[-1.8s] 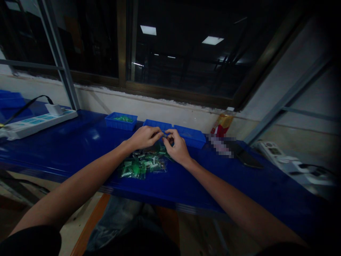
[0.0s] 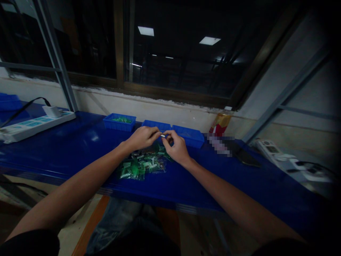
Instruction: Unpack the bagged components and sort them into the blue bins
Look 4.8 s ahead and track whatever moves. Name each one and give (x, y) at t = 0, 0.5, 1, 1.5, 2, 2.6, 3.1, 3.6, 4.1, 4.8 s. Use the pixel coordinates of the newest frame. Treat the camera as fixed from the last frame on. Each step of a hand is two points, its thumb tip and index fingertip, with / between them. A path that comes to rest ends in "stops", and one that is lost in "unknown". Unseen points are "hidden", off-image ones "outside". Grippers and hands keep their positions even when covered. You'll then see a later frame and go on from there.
small silver metal cylinder: (163, 135) (163, 135) (162, 134) (163, 133) (169, 131) (166, 131) hidden hidden hidden hidden
small bag of green parts: hidden hidden hidden hidden hidden (158, 138) (166, 131) (162, 128) (167, 130) (161, 131)
left hand: (161, 133)/(158, 137) (160, 137)/(162, 133) (161, 134)/(158, 137) (160, 134)/(159, 134) (161, 137)/(156, 137) (157, 136)/(156, 134) (160, 136)/(163, 136) (157, 126)/(160, 131) (158, 132)/(164, 130) (157, 129)/(158, 128)
right hand: (163, 138)/(163, 134) (165, 135)/(164, 139) (163, 138)/(162, 137) (162, 138)/(163, 134) (170, 133)/(171, 133) (169, 131)/(170, 135) (171, 130)/(171, 133) (168, 135)/(165, 135) (174, 127)/(167, 133) (167, 131)/(163, 132)

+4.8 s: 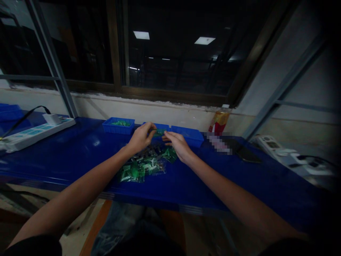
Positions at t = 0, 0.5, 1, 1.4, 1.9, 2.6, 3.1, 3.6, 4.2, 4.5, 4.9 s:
small bag of green parts: (159, 133) (166, 132) (163, 131) (166, 130) (161, 130) (161, 133) (164, 131) (160, 130) (165, 131) (164, 132) (160, 134)
left hand: (155, 131)/(156, 130) (161, 132)/(161, 137) (160, 133)/(160, 131) (165, 137)/(164, 137) (158, 132)/(159, 134) (156, 125)/(159, 134) (157, 132)/(160, 132) (156, 124)/(159, 134) (156, 132)/(160, 131) (155, 133)/(160, 132) (157, 128)/(158, 134)
right hand: (165, 132)/(162, 133) (169, 133)/(168, 130) (167, 131)/(164, 135) (167, 132)/(166, 132) (165, 133)/(163, 134) (167, 136)/(163, 133) (170, 129)/(167, 133) (167, 135)/(163, 133) (173, 127)/(168, 134) (168, 132)/(168, 133) (168, 137)/(163, 134)

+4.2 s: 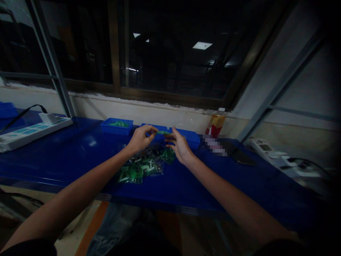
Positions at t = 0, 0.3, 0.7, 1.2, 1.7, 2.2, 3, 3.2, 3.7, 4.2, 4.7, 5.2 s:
small bag of green parts: (164, 133) (163, 134) (158, 135) (164, 137) (159, 133) (164, 134) (155, 137) (146, 127) (133, 126) (120, 124) hidden hidden
small clear bag of tiny parts: hidden hidden hidden hidden hidden hidden hidden hidden hidden (143, 143) (161, 140) (159, 136)
left hand: (155, 134)/(158, 132) (154, 134)/(158, 134) (156, 129)/(156, 135) (161, 140)/(163, 139) (156, 128)/(158, 138) (159, 138)/(163, 134) (154, 134)/(153, 140) (143, 125)/(142, 129) unknown
right hand: (171, 128)/(166, 135) (166, 134)/(166, 135) (166, 138)/(161, 136) (168, 131)/(165, 137) (163, 138)/(159, 137) (168, 130)/(164, 136) (161, 141)/(154, 134) (160, 141)/(158, 128) (158, 145)/(155, 136) (155, 147)/(154, 141) (163, 137)/(164, 136) (162, 137)/(160, 139)

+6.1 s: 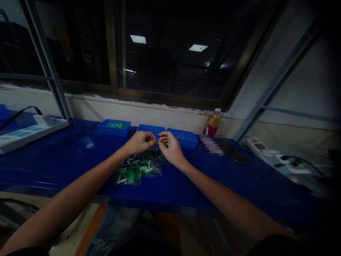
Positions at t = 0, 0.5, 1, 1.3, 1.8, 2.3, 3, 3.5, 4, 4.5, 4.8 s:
small clear bag of tiny parts: (157, 140) (156, 139) (155, 132) (159, 137) (158, 142) (161, 139) (157, 133) (163, 134) (157, 133) (164, 133) (156, 134)
left hand: (155, 141)/(156, 142) (151, 134)/(152, 137) (155, 135)/(154, 137) (154, 137)/(156, 137) (154, 138)/(157, 140) (159, 142)/(161, 141) (155, 136)/(155, 136) (160, 141)/(161, 139) (157, 133)/(155, 136) (158, 143)/(163, 138) (156, 129)/(159, 139)
right hand: (159, 142)/(159, 135) (162, 138)/(161, 136) (157, 142)/(154, 142) (162, 132)/(157, 141) (160, 141)/(159, 136) (162, 141)/(161, 138) (161, 141)/(158, 139) (163, 137)/(161, 136) (160, 141)/(157, 137) (165, 132)/(161, 136) (162, 138)/(156, 133)

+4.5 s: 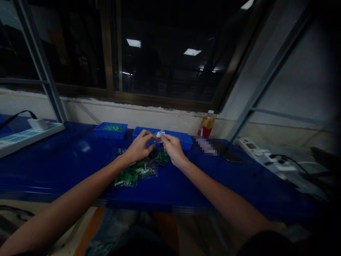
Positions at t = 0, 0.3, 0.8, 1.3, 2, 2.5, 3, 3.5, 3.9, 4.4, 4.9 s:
small clear bag of tiny parts: (160, 135) (152, 137) (155, 140) (157, 138) (157, 141) (152, 139) (153, 136) (157, 137) (157, 140) (156, 136) (177, 129)
left hand: (154, 145)/(159, 140) (152, 132)/(154, 141) (149, 139)/(154, 138) (154, 138)/(156, 142) (152, 144)/(157, 141) (154, 136)/(153, 143) (151, 136)/(151, 135) (150, 144)/(155, 143) (158, 143)/(156, 145) (153, 140)/(153, 144) (120, 147)/(125, 146)
right hand: (161, 135)/(157, 138) (157, 140)/(152, 136) (159, 135)/(154, 142) (158, 139)/(155, 138) (160, 135)/(156, 140) (159, 141)/(152, 139) (159, 136)/(154, 140) (159, 140)/(158, 139) (161, 141)/(156, 141) (159, 140)/(156, 139) (180, 129)/(181, 124)

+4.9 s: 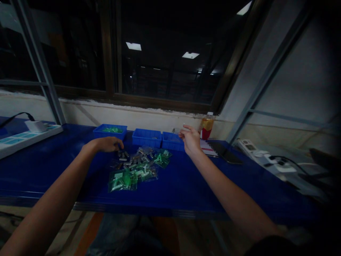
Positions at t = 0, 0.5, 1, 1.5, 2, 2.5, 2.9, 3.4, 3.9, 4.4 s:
small clear bag of tiny parts: (176, 131) (176, 139) hidden hidden hidden hidden hidden hidden hidden hidden
small silver metal cylinder: (120, 154) (121, 154) (126, 151) (148, 146) (152, 143) stops
left hand: (119, 149)/(125, 148) (119, 156)/(120, 152) (125, 149)/(124, 147) (146, 150)/(148, 143) (150, 148)/(149, 141) (148, 145)/(151, 142) (151, 144)/(150, 141) (149, 143)/(148, 146) (150, 146)/(152, 143) (149, 143)/(147, 147)
right hand: (179, 131)/(181, 126) (184, 132)/(188, 129) (182, 132)/(184, 130) (151, 148)/(150, 148) (152, 145)/(152, 148) (152, 146)/(152, 147) (154, 143)/(155, 145) (152, 147)/(152, 145) (154, 143)/(153, 149) (153, 146)/(151, 146)

